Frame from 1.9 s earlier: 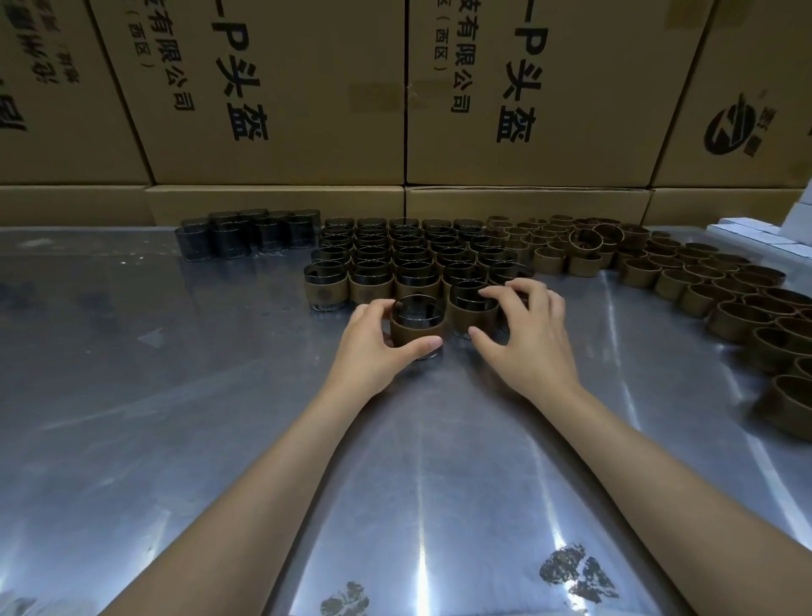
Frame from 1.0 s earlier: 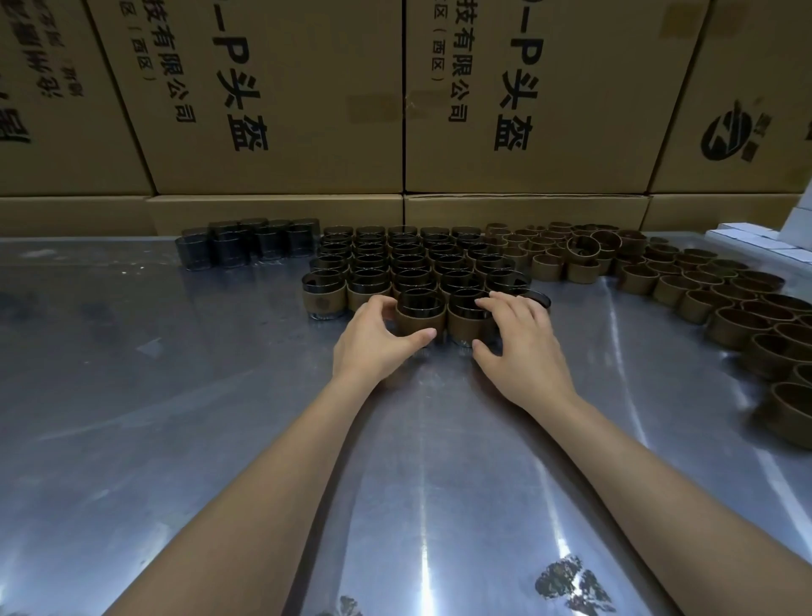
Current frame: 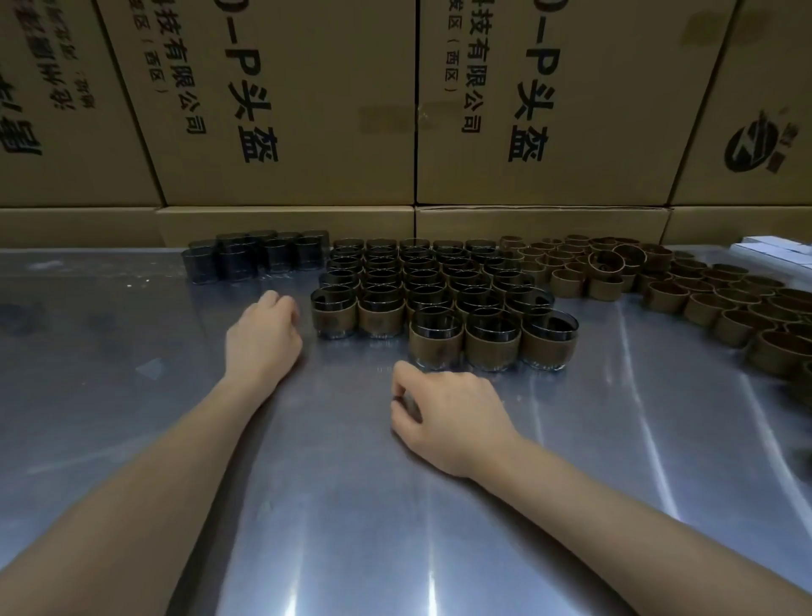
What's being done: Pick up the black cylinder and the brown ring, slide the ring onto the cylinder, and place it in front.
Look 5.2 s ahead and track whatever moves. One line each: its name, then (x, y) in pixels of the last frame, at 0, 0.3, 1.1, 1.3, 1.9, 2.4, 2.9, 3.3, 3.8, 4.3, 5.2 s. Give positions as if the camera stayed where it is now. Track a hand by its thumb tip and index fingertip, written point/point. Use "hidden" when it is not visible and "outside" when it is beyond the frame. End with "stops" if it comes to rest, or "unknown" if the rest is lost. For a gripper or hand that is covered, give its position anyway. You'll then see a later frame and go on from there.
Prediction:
black glass cylinder: (310, 251) (310, 251) (310, 251) (310, 251) (313, 263) (292, 293) (279, 328) (287, 330) (372, 353) (447, 367) (458, 396)
black glass cylinder: (279, 255) (279, 255) (279, 255) (279, 255) (277, 257) (244, 284) (220, 322) (210, 332) (222, 335) stops
left hand: (283, 316)/(290, 316) (276, 297)/(284, 290) unknown
right hand: (388, 396)/(400, 390) (374, 383)/(383, 374) unknown

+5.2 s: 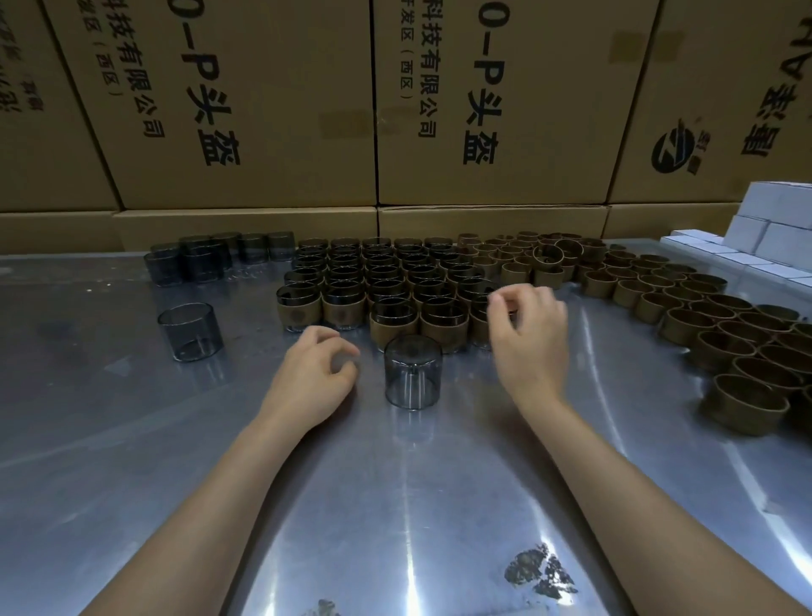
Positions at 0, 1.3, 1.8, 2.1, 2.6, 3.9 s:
brown ring: (515, 273) (519, 270) (500, 275) (506, 278) (534, 290) (416, 334)
left hand: (351, 358)/(361, 352) (361, 359)/(367, 340) (361, 358)/(367, 339) (361, 358)/(367, 339) (362, 358)/(364, 340) (431, 362)/(422, 298)
right hand: (494, 294)/(490, 298) (520, 289)/(526, 278) (504, 289)/(505, 287) (502, 291)/(510, 294) (527, 295)/(535, 302) (442, 308)/(431, 309)

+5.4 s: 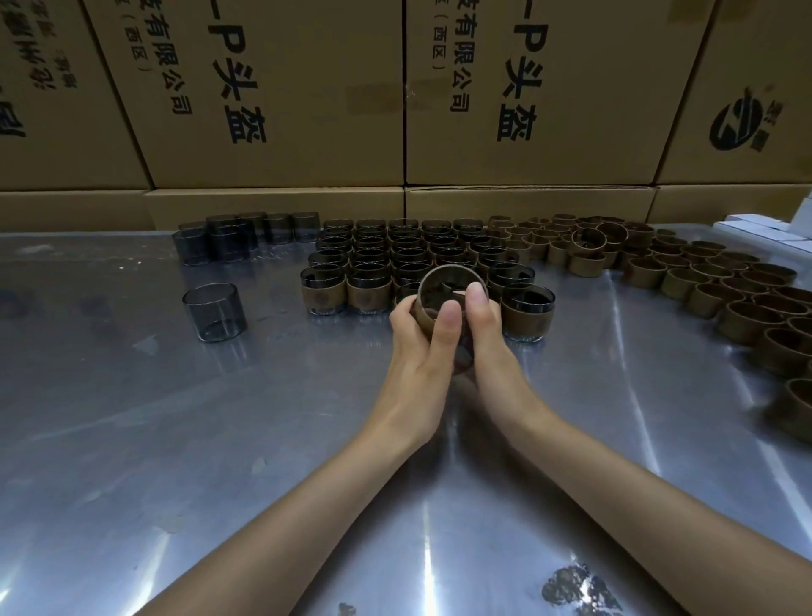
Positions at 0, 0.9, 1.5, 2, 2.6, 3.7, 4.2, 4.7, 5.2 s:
black glass cylinder: (454, 340) (453, 339) (431, 339) (446, 325) (453, 327) (462, 374) (408, 340) (358, 319) (363, 313)
brown ring: (450, 297) (450, 297) (433, 309) (446, 309) (453, 315) (462, 347) (408, 344) (358, 325) (364, 318)
left hand: (458, 301)/(440, 289) (420, 285)/(443, 297) (407, 295)/(425, 293) (428, 308)/(454, 321) (417, 288)/(464, 314) (460, 296)/(482, 335) (421, 350)/(396, 318) (370, 329)/(333, 294) (378, 320)/(338, 278)
right hand: (468, 281)/(438, 297) (485, 286)/(462, 290) (449, 307)/(409, 330) (470, 310)/(421, 309) (489, 269)/(422, 306) (493, 272)/(452, 339) (515, 273)/(498, 287) (508, 320)/(541, 290) (507, 322)/(542, 289)

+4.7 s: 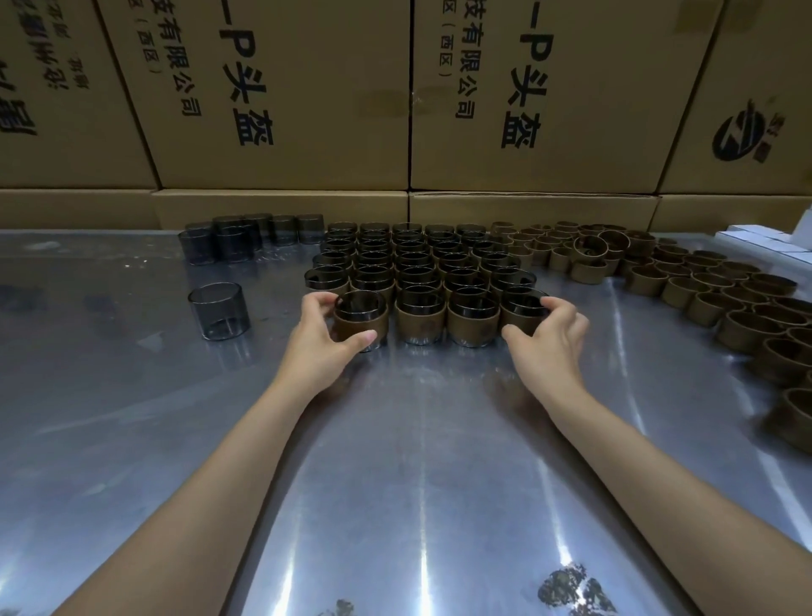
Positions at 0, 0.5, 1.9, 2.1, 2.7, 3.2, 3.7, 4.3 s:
black glass cylinder: (219, 310) (219, 310) (419, 376) (407, 358) (438, 361) stops
brown ring: (794, 418) (794, 418) (794, 418) (794, 418) (794, 418) (794, 418) (784, 407) (561, 361)
left hand: (372, 331)/(337, 296) (380, 321)/(342, 280) (432, 340)/(403, 368) (407, 314)/(407, 346) (402, 335)/(422, 348) (395, 337)/(415, 340) (394, 338)/(414, 344) (400, 342)/(417, 346)
right hand: (509, 325)/(542, 295) (508, 327)/(543, 295) (470, 308)/(470, 304) (403, 390)/(423, 329) (437, 359)/(436, 306) (512, 318)/(520, 297) (641, 370)/(700, 357) (541, 354)/(600, 333)

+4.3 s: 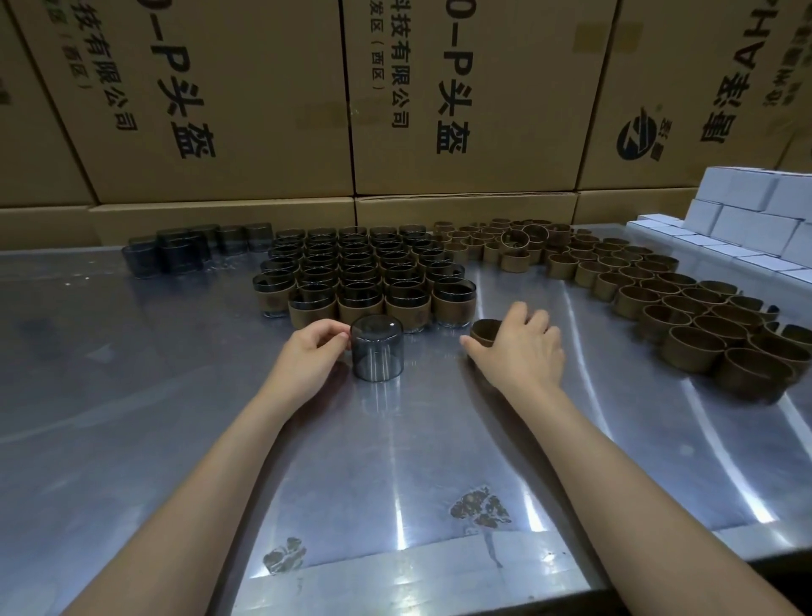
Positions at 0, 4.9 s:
brown ring: (487, 339) (375, 363)
left hand: (342, 333)/(358, 335) (391, 352)/(384, 332)
right hand: (466, 333)/(514, 312) (422, 289)/(409, 310)

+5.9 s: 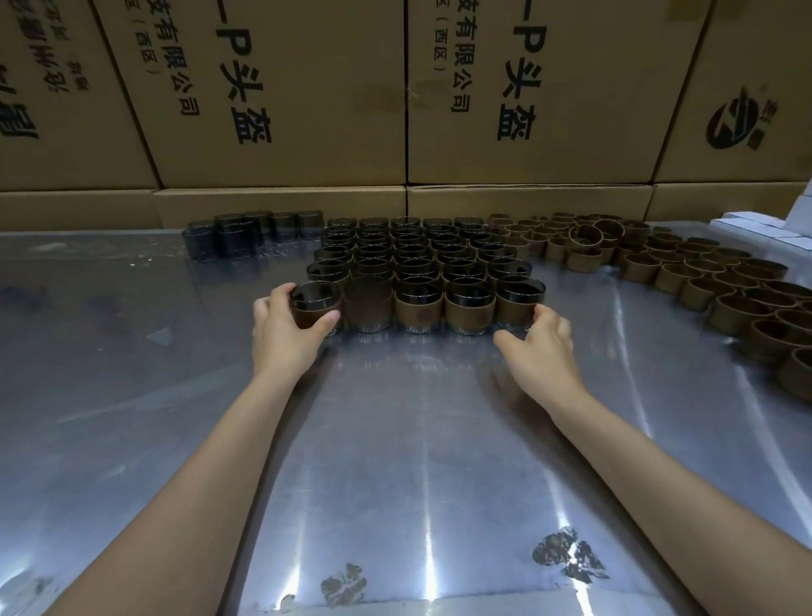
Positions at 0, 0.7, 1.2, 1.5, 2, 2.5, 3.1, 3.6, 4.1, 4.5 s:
black glass cylinder: (237, 238) (237, 238) (237, 238) (237, 238) (241, 237) (241, 242) (250, 277) (258, 320) (270, 327) (370, 353)
black glass cylinder: (200, 241) (200, 241) (200, 241) (200, 241) (200, 233) (201, 237) (198, 271) (192, 312) (184, 331) (200, 333)
left hand: (333, 306)/(290, 279) (338, 314)/(287, 281) (267, 305)/(270, 294) (251, 279)/(251, 271) (243, 260)/(224, 229) (228, 262)/(220, 243) (233, 311)/(223, 283) (245, 359)/(227, 322) (290, 343)/(269, 321) (382, 345)/(372, 352)
right hand: (501, 329)/(528, 301) (495, 326)/(507, 294) (353, 363)/(359, 356) (328, 353)/(340, 349) unknown

